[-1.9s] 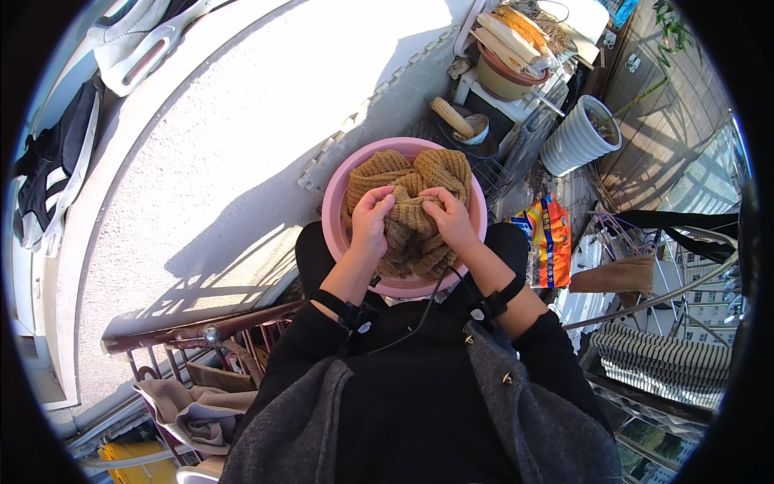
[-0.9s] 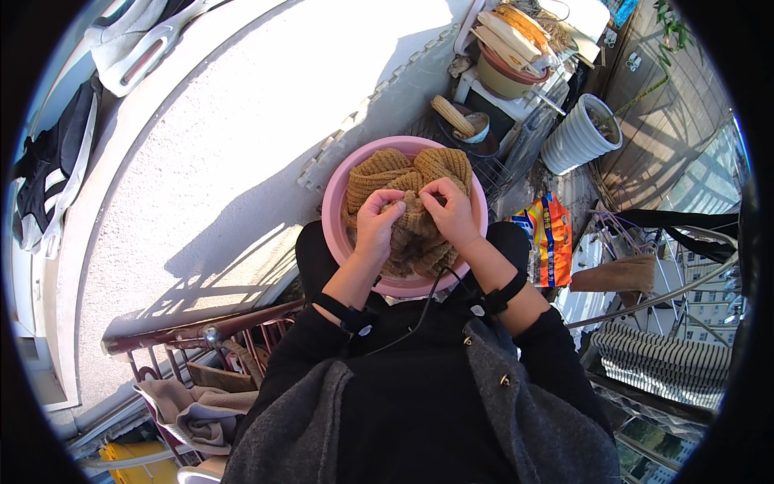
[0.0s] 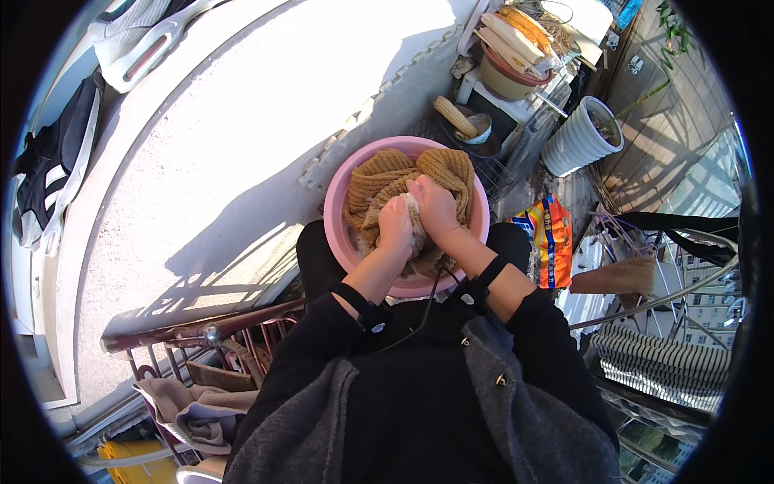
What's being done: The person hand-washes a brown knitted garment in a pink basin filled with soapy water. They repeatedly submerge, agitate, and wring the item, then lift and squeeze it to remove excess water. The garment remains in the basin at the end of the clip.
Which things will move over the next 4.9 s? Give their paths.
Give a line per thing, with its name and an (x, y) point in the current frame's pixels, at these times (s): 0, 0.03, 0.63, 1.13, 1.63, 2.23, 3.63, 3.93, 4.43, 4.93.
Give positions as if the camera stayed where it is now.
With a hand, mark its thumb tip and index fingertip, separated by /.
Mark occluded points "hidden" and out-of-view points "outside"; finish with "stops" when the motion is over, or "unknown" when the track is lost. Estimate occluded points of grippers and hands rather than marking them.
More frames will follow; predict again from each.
left hand: (399, 193)/(409, 199) (399, 191)/(408, 198) (395, 183)/(398, 192) (399, 242)/(419, 222) (404, 200)/(403, 171) (418, 178)/(410, 190) (380, 161)/(389, 166) (380, 165)/(382, 174) (399, 174)/(394, 181) (408, 187)/(411, 190)
right hand: (409, 183)/(417, 191) (408, 185)/(416, 194) (407, 201)/(410, 186) (440, 223)/(436, 208) (429, 206)/(429, 175) (421, 184)/(415, 191) (405, 197)/(404, 171) (397, 198)/(402, 184) (398, 178)/(401, 186) (429, 163)/(423, 171)

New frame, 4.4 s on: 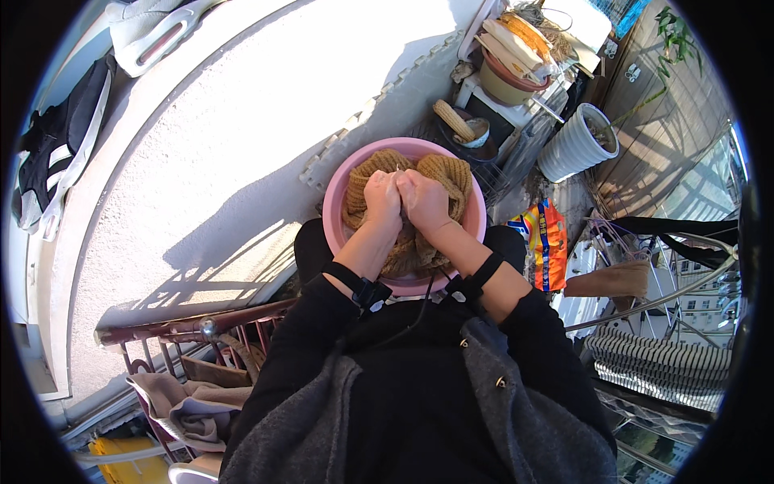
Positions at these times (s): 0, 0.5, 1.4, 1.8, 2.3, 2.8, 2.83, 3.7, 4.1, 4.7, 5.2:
left hand: (398, 174)/(393, 181) (407, 187)/(411, 189) (405, 154)/(421, 136) (388, 137)/(393, 138) (400, 155)/(403, 161) (421, 167)/(425, 177) (429, 174)/(432, 183) (433, 192)/(422, 184) (411, 212)/(414, 198) (392, 153)/(405, 135) (399, 159)/(391, 143)
right hand: (398, 178)/(401, 186) (428, 164)/(422, 172) (437, 198)/(431, 160) (427, 164)/(419, 145) (409, 169)/(407, 177) (425, 162)/(415, 164) (428, 159)/(419, 159) (436, 163)/(433, 175) (470, 156)/(466, 172) (441, 195)/(442, 162) (436, 165)/(425, 159)

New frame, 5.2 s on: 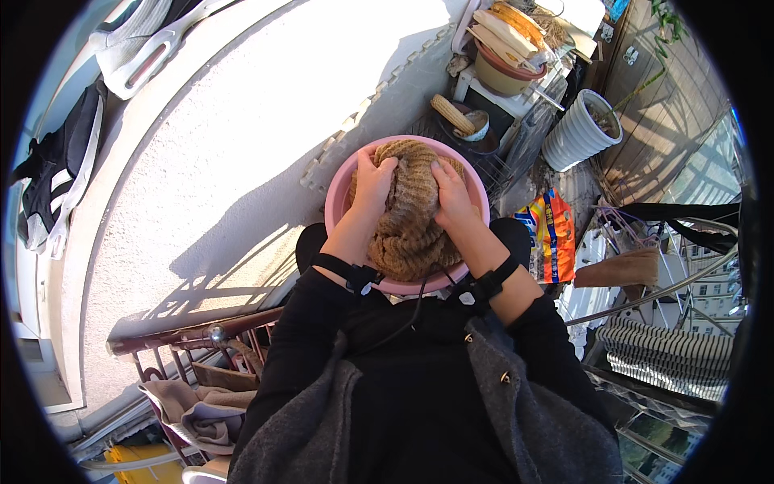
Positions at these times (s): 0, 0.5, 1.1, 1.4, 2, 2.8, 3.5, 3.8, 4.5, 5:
left hand: (397, 158)/(388, 142) (435, 180)/(423, 174) (390, 163)/(394, 154) (395, 166)/(396, 166) (400, 209)/(401, 197) (412, 178)/(408, 158) (415, 173)/(411, 173) (395, 200)/(398, 188) (416, 179)/(404, 144) (410, 176)/(402, 173)
right hand: (435, 161)/(423, 156) (438, 166)/(422, 166) (431, 172)/(425, 162) (412, 181)/(406, 175) (451, 164)/(436, 167) (430, 171)/(419, 164) (436, 175)/(420, 178) (462, 168)/(451, 166) (419, 181)/(418, 159) (415, 194)/(406, 181)

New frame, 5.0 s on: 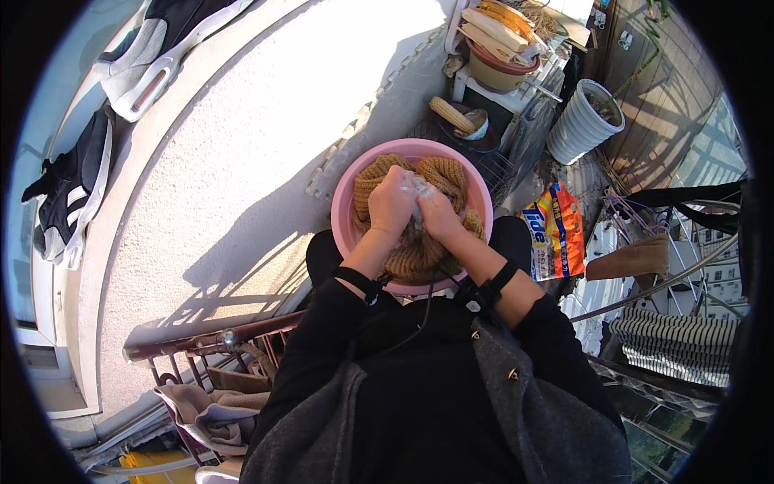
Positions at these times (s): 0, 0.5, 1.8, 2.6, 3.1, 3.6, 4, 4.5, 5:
left hand: (411, 178)/(403, 175) (394, 210)/(400, 189) (420, 181)/(410, 177) (396, 203)/(398, 174) (405, 195)/(403, 183) (415, 200)/(409, 192) (406, 182)/(403, 173) (406, 178)/(405, 182) (412, 182)/(414, 193)
right hand: (417, 195)/(408, 183) (454, 156)/(437, 154) (397, 214)/(400, 202) (431, 180)/(431, 151) (406, 187)/(406, 174) (417, 189)/(415, 184) (422, 190)/(415, 179) (422, 179)/(416, 176) (428, 177)/(417, 184)

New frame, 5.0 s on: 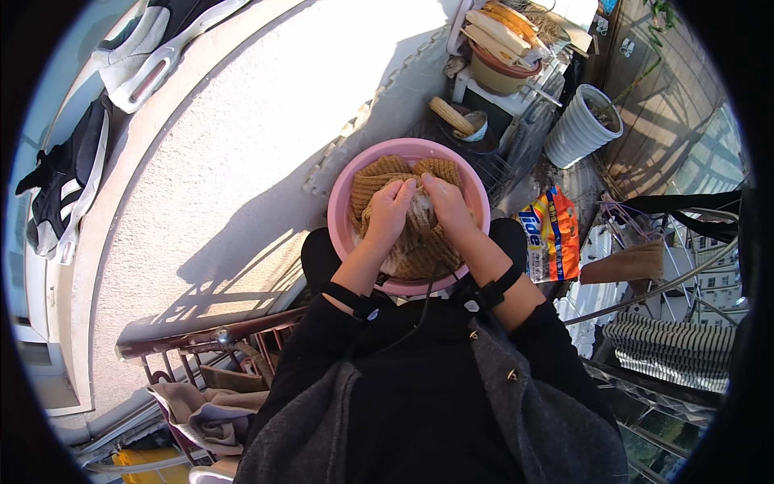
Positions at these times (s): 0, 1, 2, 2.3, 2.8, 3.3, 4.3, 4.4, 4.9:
left hand: (411, 182)/(413, 193) (388, 189)/(391, 178) (391, 200)/(391, 182) (386, 196)/(386, 180) (398, 197)/(401, 187) (384, 178)/(388, 176) (393, 227)/(397, 207) (392, 233)/(401, 213) (360, 206)/(354, 201)
right hand: (428, 177)/(415, 184) (417, 197)/(417, 182) (441, 174)/(438, 178) (414, 205)/(411, 185) (409, 211)/(403, 213) (398, 230)/(392, 200) (452, 207)/(448, 184) (464, 196)/(459, 173) (439, 197)/(440, 164)

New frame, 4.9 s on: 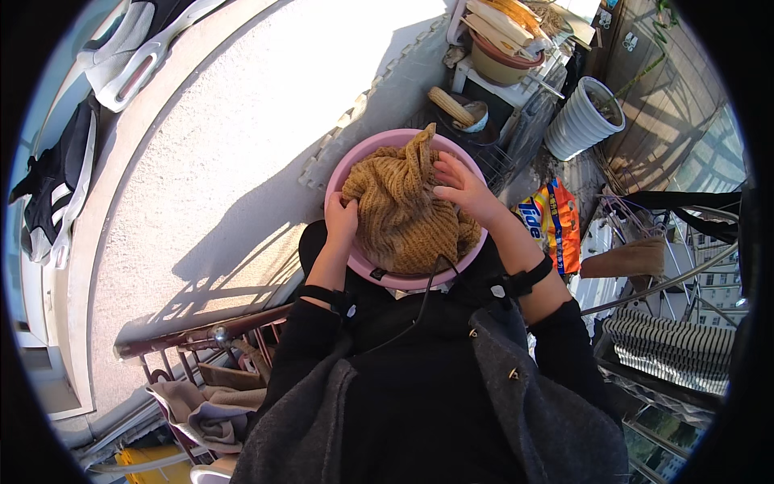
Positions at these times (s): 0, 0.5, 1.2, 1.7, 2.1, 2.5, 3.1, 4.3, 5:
left hand: (357, 198)/(351, 193) (417, 244)/(411, 210) (429, 219)/(414, 194) (423, 207)/(413, 202) (353, 176)/(367, 184) (359, 179)/(348, 169) (421, 203)/(406, 179) (391, 191)/(383, 181) (423, 222)/(395, 172)
right hand: (439, 189)/(439, 155) (433, 182)/(431, 187) (427, 177)/(412, 180) (417, 192)/(411, 195) (410, 193)/(410, 179) (412, 219)/(411, 212) (410, 189)/(418, 145) (421, 213)/(419, 182) (422, 196)/(420, 176)

